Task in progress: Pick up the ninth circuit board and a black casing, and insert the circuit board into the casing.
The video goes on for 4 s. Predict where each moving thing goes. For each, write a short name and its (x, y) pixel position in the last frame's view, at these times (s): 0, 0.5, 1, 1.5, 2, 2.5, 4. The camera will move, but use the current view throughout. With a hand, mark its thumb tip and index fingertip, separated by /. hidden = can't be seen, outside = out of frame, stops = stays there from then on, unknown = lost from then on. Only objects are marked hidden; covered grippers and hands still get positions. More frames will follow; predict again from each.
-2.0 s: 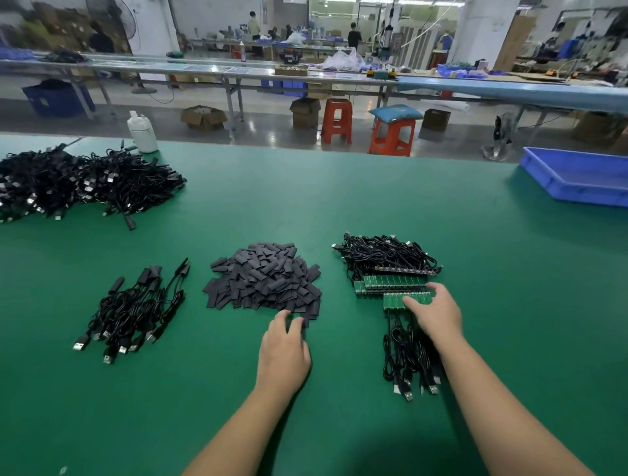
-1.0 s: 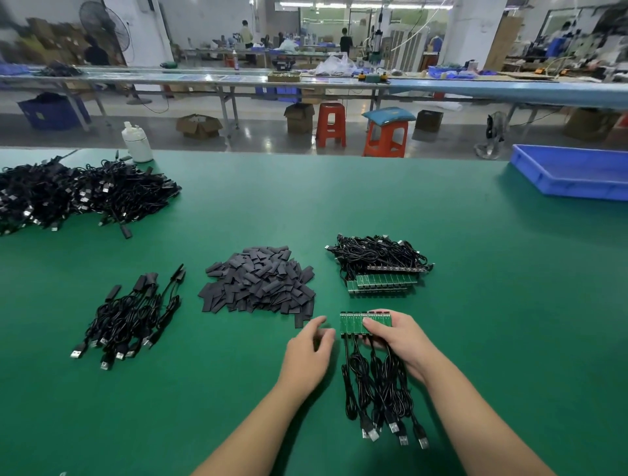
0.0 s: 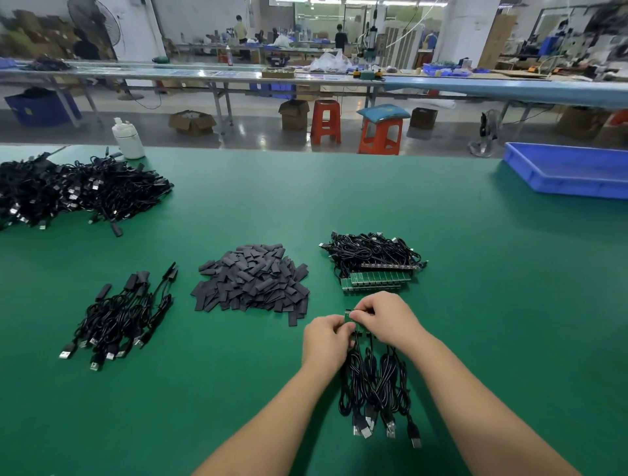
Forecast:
green circuit board strip with black cables: (376, 368) (376, 370) (407, 353) (405, 345) stops
small circuit board with black USB cable: (345, 378) (346, 379) (294, 380) (298, 368) (330, 373) (331, 377) (341, 378)
black casing: hidden hidden hidden hidden hidden (279, 311) (281, 334)
left hand: (349, 323)/(350, 338) (347, 323)/(347, 341) (307, 328)/(317, 337) (315, 317)/(316, 321) (295, 307)/(299, 322) (284, 317)/(285, 305) (281, 333)/(285, 324)
right hand: (351, 311)/(353, 319) (351, 310)/(354, 319) (376, 300)/(378, 305) (320, 308)/(309, 315) (314, 323)/(309, 341) (319, 326)/(310, 334) (316, 333)/(303, 330)

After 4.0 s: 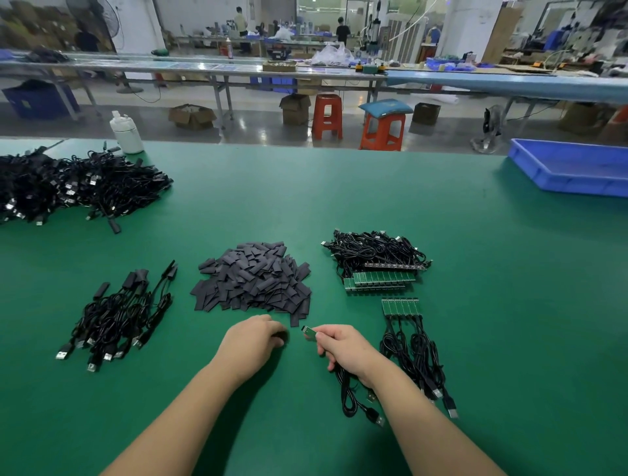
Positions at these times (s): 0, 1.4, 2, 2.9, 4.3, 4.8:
black casing: (283, 335) (295, 334) (299, 338) (304, 341) (306, 344) (311, 342)
left hand: (282, 334)/(287, 325) (294, 337)/(298, 324) (297, 337)/(303, 327) (303, 337)/(306, 335) (304, 342)/(309, 341) (307, 345)/(305, 337)
right hand: (318, 334)/(306, 331) (316, 336)/(311, 342) (315, 338)/(310, 344) (314, 340)/(310, 345) (312, 340)/(307, 347) (313, 341)/(305, 349)

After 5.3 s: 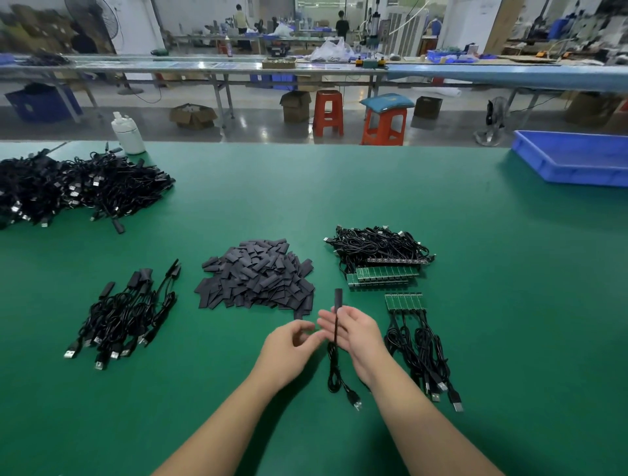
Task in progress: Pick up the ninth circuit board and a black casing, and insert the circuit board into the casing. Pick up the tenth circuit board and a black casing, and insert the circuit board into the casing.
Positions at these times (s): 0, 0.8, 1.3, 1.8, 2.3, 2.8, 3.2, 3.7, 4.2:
green circuit board strip with black cables: (414, 343) (414, 343) (414, 343) (414, 343) (396, 347) (386, 358) (371, 360) (367, 360) (365, 361)
small circuit board with black USB cable: (335, 361) (155, 315) hidden hidden hidden hidden hidden hidden hidden
left hand: (323, 334)/(319, 329) (177, 288)/(165, 289) (188, 313)/(182, 292) (229, 300)/(221, 284) (331, 337)/(333, 312) (351, 325)/(346, 327) (343, 326)/(330, 345) stops
right hand: (338, 309)/(329, 311) (319, 331)/(320, 319) (320, 333)/(320, 319) (318, 332)/(318, 320) (389, 289)/(386, 286) (353, 309)/(352, 309) (342, 313)/(343, 312) (344, 311)/(344, 314) (348, 308)/(348, 311)

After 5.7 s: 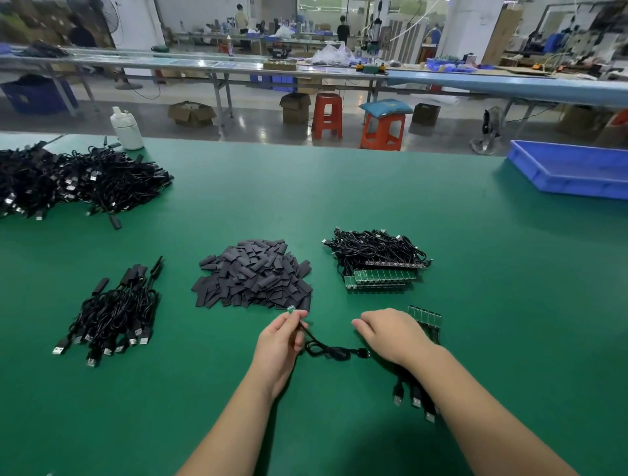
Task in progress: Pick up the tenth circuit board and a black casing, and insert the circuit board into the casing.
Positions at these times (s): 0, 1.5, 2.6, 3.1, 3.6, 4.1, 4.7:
small circuit board with black USB cable: (322, 346) (335, 360) (334, 363) (325, 313) (303, 341) stops
black casing: hidden (294, 317) (282, 340) (280, 340) (289, 339) stops
left hand: (299, 315)/(308, 316) (292, 338)/(294, 322) (280, 340)/(283, 335) (278, 338)/(272, 341) (284, 336)/(287, 328) (282, 342)/(287, 334) (287, 344)/(291, 330)
right hand: (354, 318)/(372, 334) (323, 330)/(316, 327) (315, 338)/(306, 333) (316, 316)/(310, 308) (304, 334)/(298, 337) (306, 331)/(298, 337) (306, 334)/(299, 342)

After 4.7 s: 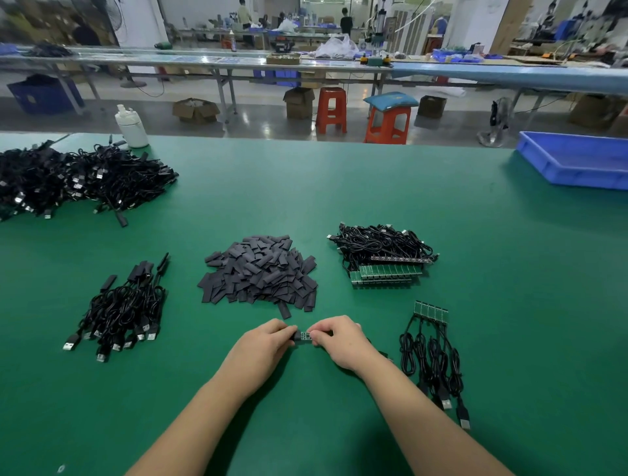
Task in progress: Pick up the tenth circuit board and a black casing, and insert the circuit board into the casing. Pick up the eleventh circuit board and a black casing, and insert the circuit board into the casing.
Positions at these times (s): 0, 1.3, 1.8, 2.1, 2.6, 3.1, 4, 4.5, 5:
small circuit board with black USB cable: (308, 337) (311, 340) (313, 335) (316, 336) (319, 339) hidden hidden (331, 327) (300, 320)
black casing: (297, 336) (303, 339) (304, 336) (306, 335) (311, 337) (314, 340) (316, 340) (336, 275) (330, 275)
left hand: (293, 339)/(297, 326) (303, 341)/(306, 333) (308, 340)/(312, 332) (306, 338)/(309, 331) (309, 344)/(312, 335) (314, 342)/(317, 334) (315, 344)/(316, 336) (317, 320)/(310, 304) (297, 322)/(301, 324)
right hand: (311, 330)/(305, 338) (309, 334)/(304, 336) (312, 331)/(306, 326) (317, 330)/(318, 346) (317, 333)/(315, 347) (317, 333)/(321, 350) (321, 338)/(324, 349) (335, 293)/(323, 299) (334, 303)/(328, 307)

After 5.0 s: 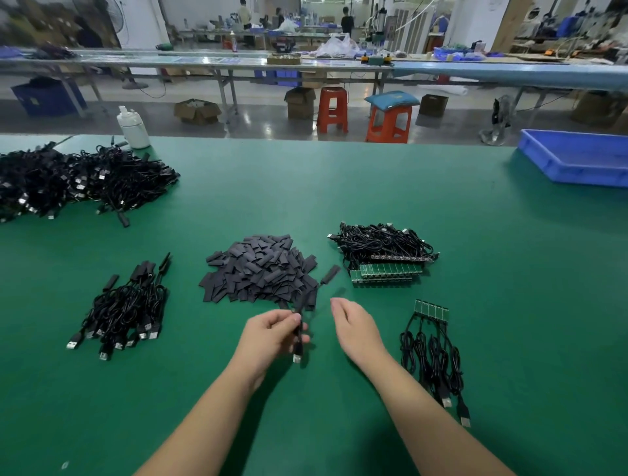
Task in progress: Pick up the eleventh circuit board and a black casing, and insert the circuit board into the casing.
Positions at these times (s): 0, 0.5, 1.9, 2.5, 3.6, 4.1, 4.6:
green circuit board strip with black cables: (431, 353) (431, 353) (426, 359) (381, 356) (378, 358) (415, 357) (421, 350)
small circuit board with black USB cable: (300, 319) (142, 308) hidden hidden hidden hidden hidden
left hand: (298, 321)/(302, 323) (150, 293)/(133, 300) (316, 346)/(320, 333) (330, 322)/(329, 315) (359, 321)/(351, 335) (324, 311)/(326, 320) (321, 307)/(317, 312)
right hand: (334, 302)/(328, 306) (330, 332)/(339, 310) (409, 315)/(411, 310) (362, 313)/(361, 310) (358, 316)/(361, 313) (392, 308)/(393, 304) (333, 306)/(326, 311)

